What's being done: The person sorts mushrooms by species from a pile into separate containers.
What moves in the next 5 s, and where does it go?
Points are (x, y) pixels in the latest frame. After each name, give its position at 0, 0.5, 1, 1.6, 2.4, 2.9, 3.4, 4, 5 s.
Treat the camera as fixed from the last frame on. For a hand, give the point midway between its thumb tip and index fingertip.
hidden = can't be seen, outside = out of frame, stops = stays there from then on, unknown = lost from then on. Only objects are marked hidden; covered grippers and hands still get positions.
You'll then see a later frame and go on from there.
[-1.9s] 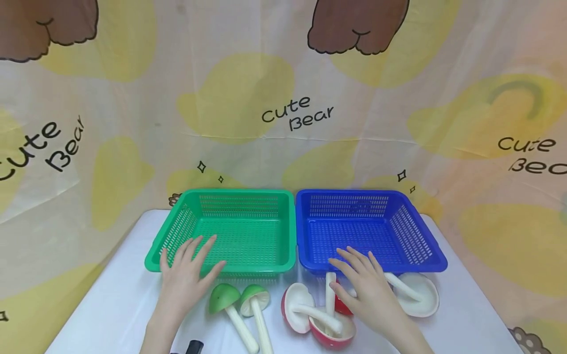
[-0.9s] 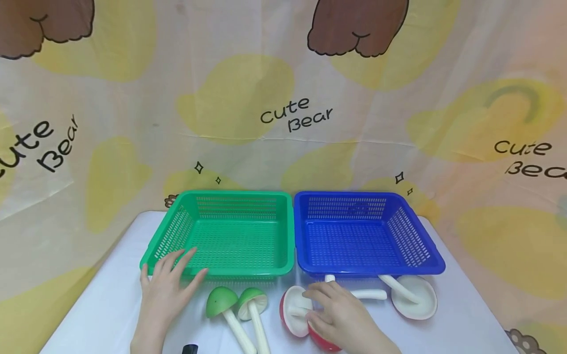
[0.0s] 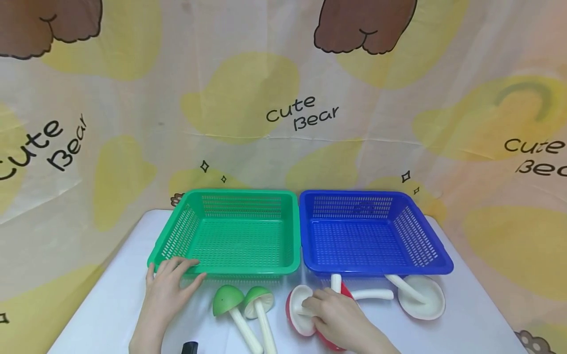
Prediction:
red-capped toy mushroom: (305, 312) (305, 312) (304, 313) (300, 305) (289, 283) (271, 262) (258, 240) (250, 236) (251, 243)
right hand: (306, 314) (311, 317) (307, 314) (304, 308) (297, 285) (277, 264) (261, 241) (251, 236) (252, 244)

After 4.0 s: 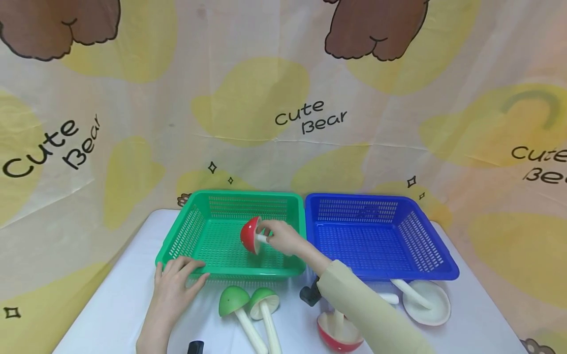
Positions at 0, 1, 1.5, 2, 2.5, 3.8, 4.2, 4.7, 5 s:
red-capped toy mushroom: (258, 237) (258, 245) (249, 256) stops
right hand: (258, 237) (258, 245) (258, 245) (262, 239) (273, 239) (314, 297) (327, 320) (328, 323) (329, 324)

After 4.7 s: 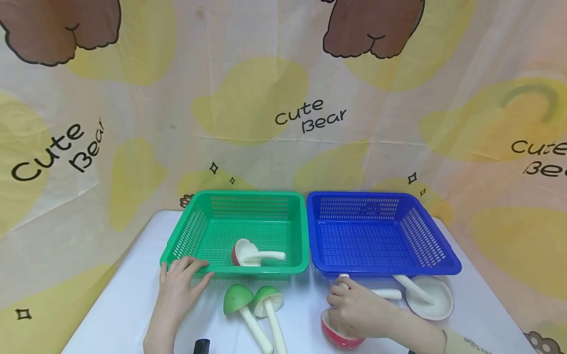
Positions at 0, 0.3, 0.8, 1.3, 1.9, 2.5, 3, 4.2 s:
red-capped toy mushroom: (343, 324) (343, 324) (341, 326) (330, 316) (318, 292) (300, 267) (278, 244) (267, 231)
right hand: (332, 319) (333, 320) (334, 318) (323, 312) (316, 290) (297, 262) (278, 241) (264, 229)

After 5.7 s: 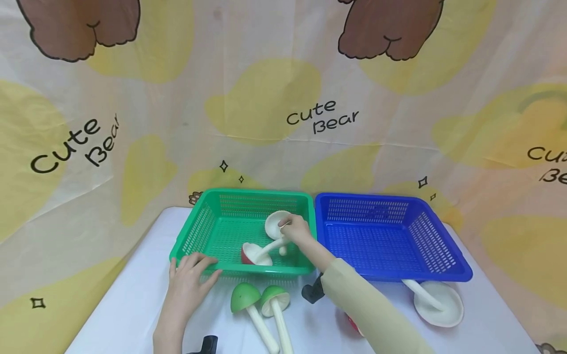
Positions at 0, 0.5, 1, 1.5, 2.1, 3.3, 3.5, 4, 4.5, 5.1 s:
red-capped toy mushroom: (353, 324) (353, 324) (353, 324) (353, 324) (353, 324) (353, 324) (387, 316) (386, 319) (385, 320) (378, 319)
right hand: (278, 229) (283, 222) (295, 233) (312, 249) (337, 268) (369, 311) (371, 316) (372, 320) (372, 318) (365, 311)

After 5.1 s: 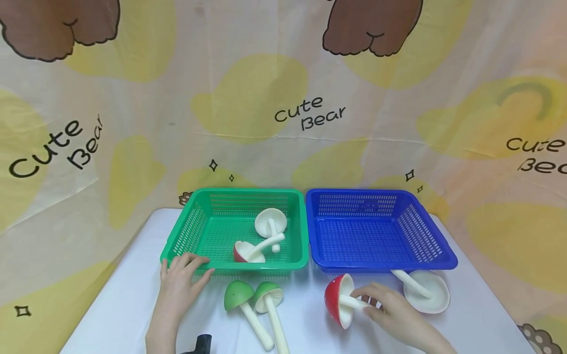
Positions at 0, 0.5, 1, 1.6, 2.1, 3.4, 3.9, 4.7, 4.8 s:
red-capped toy mushroom: (347, 302) (333, 282) (309, 257) (276, 233) (255, 220) (241, 226) (244, 226) (229, 236) (229, 236)
right hand: (355, 304) (340, 286) (315, 260) (283, 237) (258, 223) (243, 226) (241, 223) (257, 219) (259, 220)

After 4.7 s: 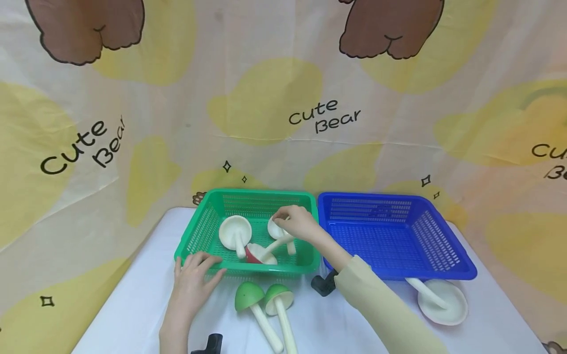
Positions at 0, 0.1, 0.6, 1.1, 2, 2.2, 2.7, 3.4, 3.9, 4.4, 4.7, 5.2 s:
red-capped toy mushroom: (439, 300) (439, 300) (439, 300) (439, 300) (439, 300) (439, 300) (439, 300) (437, 298) (434, 298) (428, 303) (422, 305) (408, 299)
right hand: (269, 221) (272, 221) (287, 231) (315, 241) (371, 264) (383, 268) (408, 277) (424, 293) (426, 295) (425, 296) (423, 296) (406, 288)

